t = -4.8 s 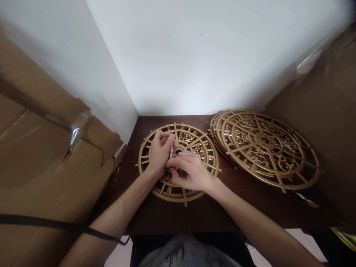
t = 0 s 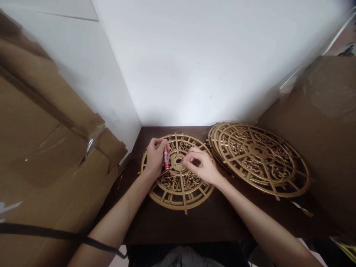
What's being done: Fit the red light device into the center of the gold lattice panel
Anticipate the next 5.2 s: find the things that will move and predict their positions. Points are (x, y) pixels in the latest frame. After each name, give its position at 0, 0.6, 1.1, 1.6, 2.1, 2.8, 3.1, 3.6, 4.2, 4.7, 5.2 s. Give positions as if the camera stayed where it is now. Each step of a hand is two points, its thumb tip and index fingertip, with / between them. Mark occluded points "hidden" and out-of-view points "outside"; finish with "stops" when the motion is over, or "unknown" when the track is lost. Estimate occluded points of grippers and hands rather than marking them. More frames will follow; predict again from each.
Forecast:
red pen-shaped laser pointer: (166, 157) (155, 152) (162, 156) (164, 156) (164, 157) (172, 165) (173, 157) (168, 154) (172, 155) (174, 162) (179, 157)
left hand: (169, 140)/(163, 142) (150, 134)/(148, 138) (168, 142)/(163, 139) (170, 144)/(163, 139) (173, 143)/(167, 145) (184, 149)/(185, 147) (175, 140)/(179, 140) (167, 139)/(168, 140) (171, 141)/(175, 141) (181, 144)/(181, 142) (190, 154)/(186, 151)
right hand: (184, 161)/(184, 165) (189, 156)/(188, 161) (181, 173)/(182, 177) (181, 167)/(178, 170) (184, 164)/(181, 169) (184, 166)/(181, 170) (182, 172)/(180, 177) (184, 164)/(182, 168) (180, 176)/(180, 179) (192, 152)/(189, 156) (191, 153)/(190, 154)

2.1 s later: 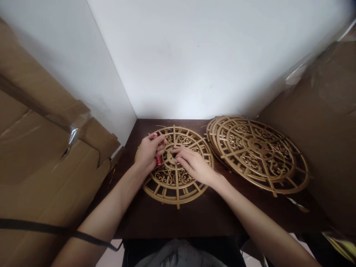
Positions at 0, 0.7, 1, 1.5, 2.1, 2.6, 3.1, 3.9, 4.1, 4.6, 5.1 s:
red pen-shaped laser pointer: (158, 151) (166, 160) (167, 151) (163, 148) (167, 149) (168, 157) (174, 151) (172, 152) stops
left hand: (168, 136)/(161, 138) (179, 143)/(180, 140) (170, 134)/(174, 133) (161, 132)/(162, 133) (166, 134)/(169, 134) (176, 138)/(177, 135) (186, 149)/(181, 145) stops
right hand: (179, 159)/(176, 164) (179, 160)/(175, 164) (176, 167)/(174, 172) (179, 159)/(177, 163) (174, 171)/(174, 174) (187, 146)/(185, 151) (186, 148)/(185, 149) (187, 147)/(188, 150) (183, 151)/(184, 148) (184, 150)/(189, 152) (184, 149)/(186, 151)

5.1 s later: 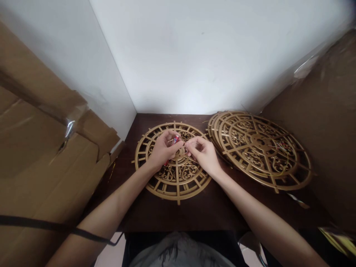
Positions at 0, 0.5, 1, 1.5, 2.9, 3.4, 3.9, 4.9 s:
left hand: (186, 143)/(180, 138) (185, 143)/(185, 137) (186, 144)/(185, 140) (186, 144)/(185, 140) (176, 133)/(172, 136) (175, 133)/(170, 136) (176, 133)/(169, 136) (178, 135)/(171, 138)
right hand: (185, 144)/(187, 147) (188, 142)/(188, 143) (187, 143)/(187, 144) (187, 143)/(187, 144) (174, 170)/(173, 172) (177, 167)/(180, 172) (179, 166)/(184, 172) (178, 167)/(170, 167)

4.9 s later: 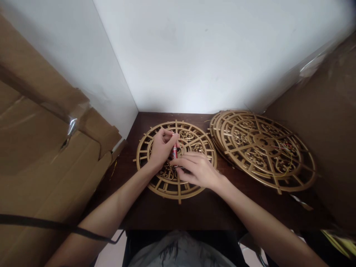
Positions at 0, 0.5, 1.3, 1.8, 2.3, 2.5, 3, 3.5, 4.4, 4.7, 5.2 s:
red pen-shaped laser pointer: (175, 154) (175, 154) (177, 155) (177, 155) (177, 155) (176, 155) (176, 154) (169, 151) stops
right hand: (179, 166)/(171, 166) (180, 167)/(172, 167) (181, 167)/(174, 169) (182, 168)/(175, 170) (181, 168)/(175, 171) (181, 168)/(176, 171) (180, 168)/(174, 169) (188, 152)/(184, 151) (188, 158)/(181, 159) (180, 156)/(178, 157) (180, 154)/(177, 154)

